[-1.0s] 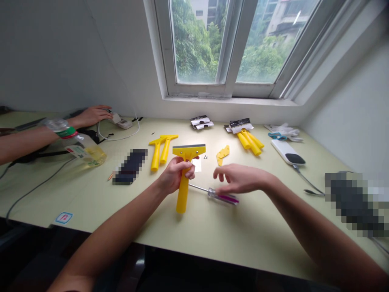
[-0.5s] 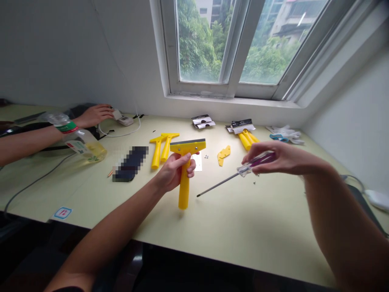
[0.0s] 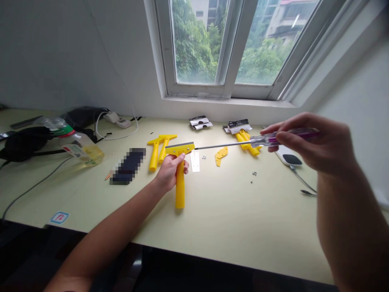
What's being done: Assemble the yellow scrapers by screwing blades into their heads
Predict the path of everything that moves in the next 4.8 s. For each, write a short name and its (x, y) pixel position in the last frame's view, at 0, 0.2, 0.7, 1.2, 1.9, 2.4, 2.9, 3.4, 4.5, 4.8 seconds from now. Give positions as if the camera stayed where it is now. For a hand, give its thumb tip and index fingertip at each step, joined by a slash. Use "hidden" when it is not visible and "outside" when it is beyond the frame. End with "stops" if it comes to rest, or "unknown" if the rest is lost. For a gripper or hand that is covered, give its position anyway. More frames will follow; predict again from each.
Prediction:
yellow scraper: (181, 174) (181, 176) (181, 177) (180, 178) (178, 182) stops
screwdriver with clear purple handle: (254, 142) (245, 144) (241, 144) (238, 151) (234, 160) (232, 155) (232, 154) (231, 151) (230, 150) (227, 150)
left hand: (188, 155)/(187, 155) (189, 155)/(188, 157) (189, 156)/(187, 157) (188, 157)/(190, 157) (192, 160)/(189, 164) (189, 161)/(186, 164) (192, 165)/(189, 165) stops
right hand: (276, 138)/(279, 132) (263, 141)/(265, 137) (259, 139)/(262, 138) (254, 155)/(255, 149) (247, 171)/(244, 159) (244, 164)/(244, 150) (247, 155)/(248, 132) (247, 151)/(248, 130) (245, 153)/(246, 131) (244, 152)/(246, 130)

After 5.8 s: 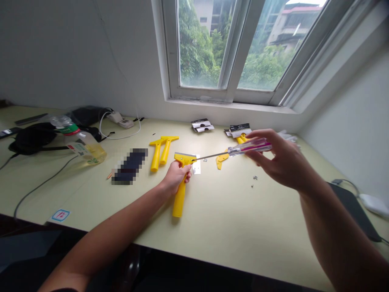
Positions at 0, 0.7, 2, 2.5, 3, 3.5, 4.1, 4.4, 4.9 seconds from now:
yellow scraper: (181, 185) (182, 183) (175, 168) (183, 173) (181, 174) (178, 168) (162, 125) (176, 127) (183, 130)
screwdriver with clear purple handle: (232, 152) (234, 152) (248, 163) (215, 203) (212, 201) stops
black and white cardboard sleeve: (203, 127) (203, 127) (203, 127) (203, 127) (203, 127) (199, 125) (199, 145) (199, 145) (203, 146)
left hand: (195, 165)/(191, 165) (193, 165)/(190, 164) (172, 148)/(174, 148) (183, 153)/(186, 150) (181, 152)/(179, 152) (177, 150)/(173, 149) (155, 116)/(150, 114) (171, 119)/(170, 117) (179, 121)/(176, 119)
right hand: (246, 152)/(247, 137) (247, 148)/(248, 137) (269, 173)/(265, 162) (226, 217)/(221, 204) (203, 137)/(208, 133) (192, 126)/(206, 119) (203, 164)/(213, 134) (200, 166)/(214, 136) (198, 167)/(215, 135)

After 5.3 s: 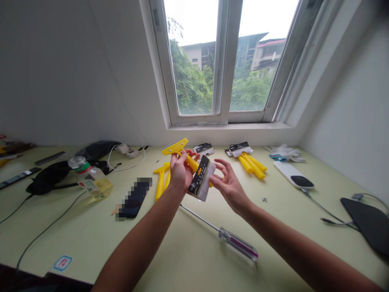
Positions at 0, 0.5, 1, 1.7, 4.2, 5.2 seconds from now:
yellow scraper: (190, 161) (199, 163) (221, 181) (215, 192) (246, 163) (247, 162)
black and white cardboard sleeve: (201, 178) (205, 178) (213, 164) (212, 166) (240, 151) (241, 150)
yellow scraper: (164, 176) (164, 176) (164, 176) (164, 176) (164, 176) (175, 167)
left hand: (187, 150)/(185, 151) (197, 150)/(198, 148) (200, 154)/(201, 143) (207, 159)/(209, 155) (215, 271)/(233, 219) (178, 171)/(177, 164)
right hand: (211, 177)/(213, 160) (210, 181)/(209, 171) (221, 167)/(229, 159) (222, 165)/(222, 160) (248, 158)/(242, 151) (225, 181)/(224, 171)

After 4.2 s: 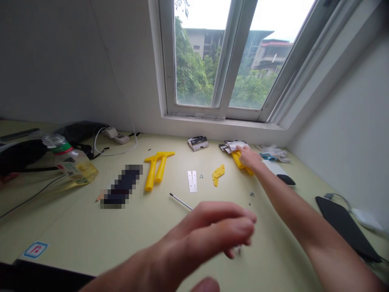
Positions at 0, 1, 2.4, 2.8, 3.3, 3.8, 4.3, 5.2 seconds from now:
yellow scraper: (162, 165) (169, 157) (177, 180) (175, 187) (188, 195) (190, 204) (192, 207) (184, 223)
metal scraper blade: (194, 181) (194, 181) (193, 183) (201, 175) (216, 159) (207, 174) (208, 178) (199, 193)
left hand: (215, 268)/(245, 217) (171, 161)/(171, 154) (178, 176)/(183, 168) (181, 171)/(182, 175) (197, 178)/(194, 183) (204, 191)/(199, 191) (205, 193)/(200, 194) (203, 192)/(202, 195)
right hand: (241, 155)/(237, 147) (218, 174)/(217, 165) (190, 181)/(184, 169) (206, 167)/(207, 168) (223, 164)/(220, 160) (213, 176)/(210, 174) (210, 179)/(209, 179) (205, 192)/(206, 194)

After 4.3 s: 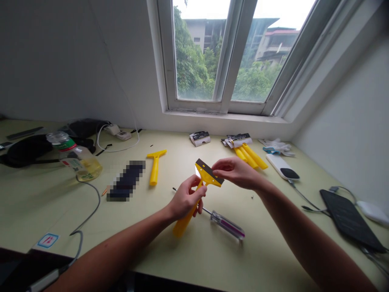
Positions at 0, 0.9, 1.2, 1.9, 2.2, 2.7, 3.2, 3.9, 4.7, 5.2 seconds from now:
yellow scraper: (194, 200) (188, 214) (182, 213) (180, 206) (181, 209) (181, 210) (182, 210) (183, 212) (183, 217) (183, 217)
metal scraper blade: (210, 171) (205, 183) (197, 180) (193, 175) (195, 177) (195, 179) (197, 179) (198, 181) (201, 185) (205, 191)
yellow plastic clamp plate: (222, 167) (222, 167) (222, 167) (221, 169) (226, 169) (234, 174) (231, 173) (214, 169) (211, 181) (203, 185)
left hand: (207, 187)/(202, 188) (205, 185)/(204, 188) (199, 177)/(196, 186) (196, 172)/(191, 181) (197, 174)/(194, 183) (197, 174)/(194, 184) (198, 175)/(196, 184) (199, 177)/(197, 186) (202, 179)/(200, 188) (194, 175)/(199, 189)
right hand: (212, 173)/(211, 173) (207, 186)/(208, 188) (219, 175)/(218, 178) (222, 171)/(215, 167) (229, 172)/(224, 169) (236, 174)/(229, 172) (232, 171)/(231, 173) (219, 167)/(220, 171) (208, 180)/(209, 180) (204, 182)/(202, 182)

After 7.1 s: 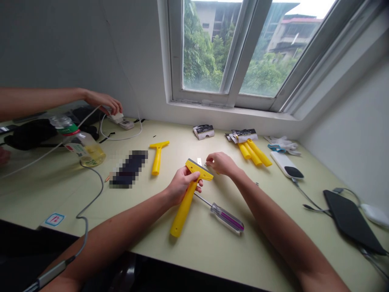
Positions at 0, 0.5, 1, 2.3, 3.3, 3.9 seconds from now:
yellow scraper: (188, 197) (187, 197) (188, 201) (187, 207) (187, 198) (188, 200)
metal scraper blade: (201, 167) (200, 167) (205, 171) hidden (203, 169) (207, 173)
yellow plastic clamp plate: (199, 171) (199, 171) (203, 175) (208, 183) (201, 173) (204, 176)
left hand: (203, 173)/(200, 171) (203, 174)/(201, 172) (206, 177)/(205, 174) (212, 183)/(210, 180) (205, 174)/(203, 173) (207, 178)/(206, 177)
right hand: (207, 163)/(207, 164) (211, 161)/(212, 162) (211, 165)/(208, 165) (201, 175)/(196, 162) (260, 185)/(255, 182) (243, 171)/(242, 173)

